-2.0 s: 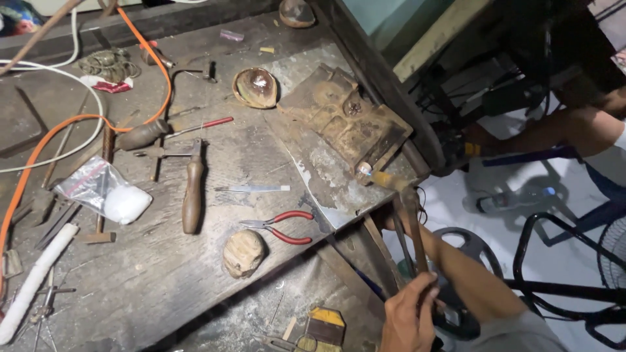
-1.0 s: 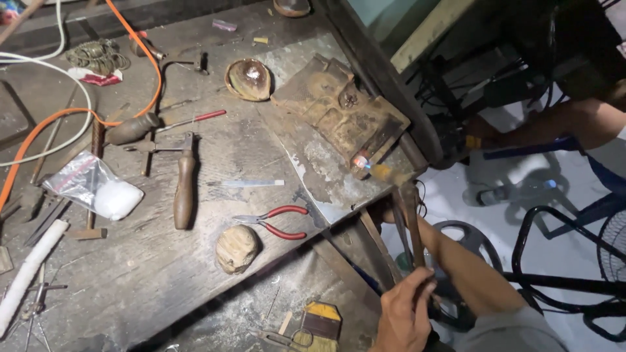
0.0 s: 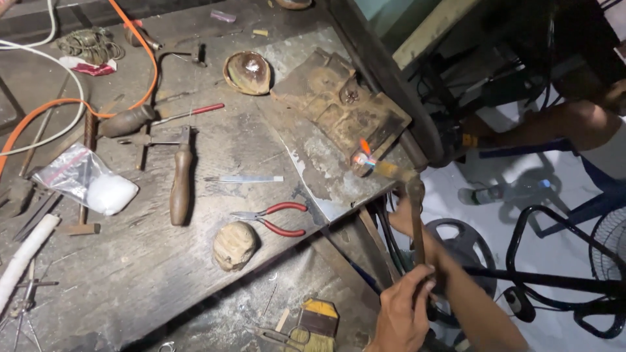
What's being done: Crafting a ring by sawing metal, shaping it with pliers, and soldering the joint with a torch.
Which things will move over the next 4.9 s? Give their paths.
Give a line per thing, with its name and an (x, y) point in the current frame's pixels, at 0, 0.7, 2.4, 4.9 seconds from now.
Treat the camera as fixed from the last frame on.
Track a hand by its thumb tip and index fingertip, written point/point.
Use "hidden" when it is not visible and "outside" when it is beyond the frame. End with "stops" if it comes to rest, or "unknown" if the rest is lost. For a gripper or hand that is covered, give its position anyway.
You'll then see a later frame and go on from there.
right hand: (382, 202)/(386, 190) (421, 286)/(422, 269) (443, 270)/(447, 265) (441, 274)/(448, 266)

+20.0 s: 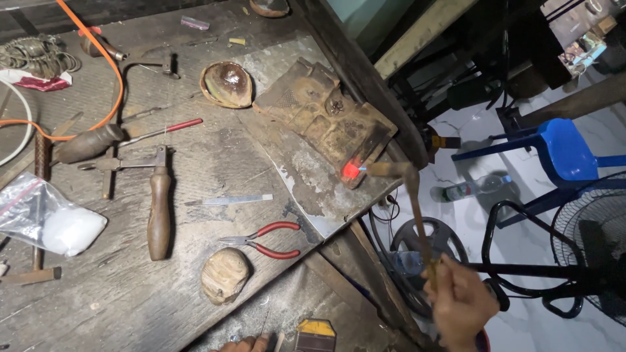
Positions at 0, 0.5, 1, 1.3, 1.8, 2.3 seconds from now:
brass gas torch: (418, 217) (427, 191) stops
right hand: (440, 265)/(443, 257) (459, 228)/(453, 226) (457, 223)/(451, 220) stops

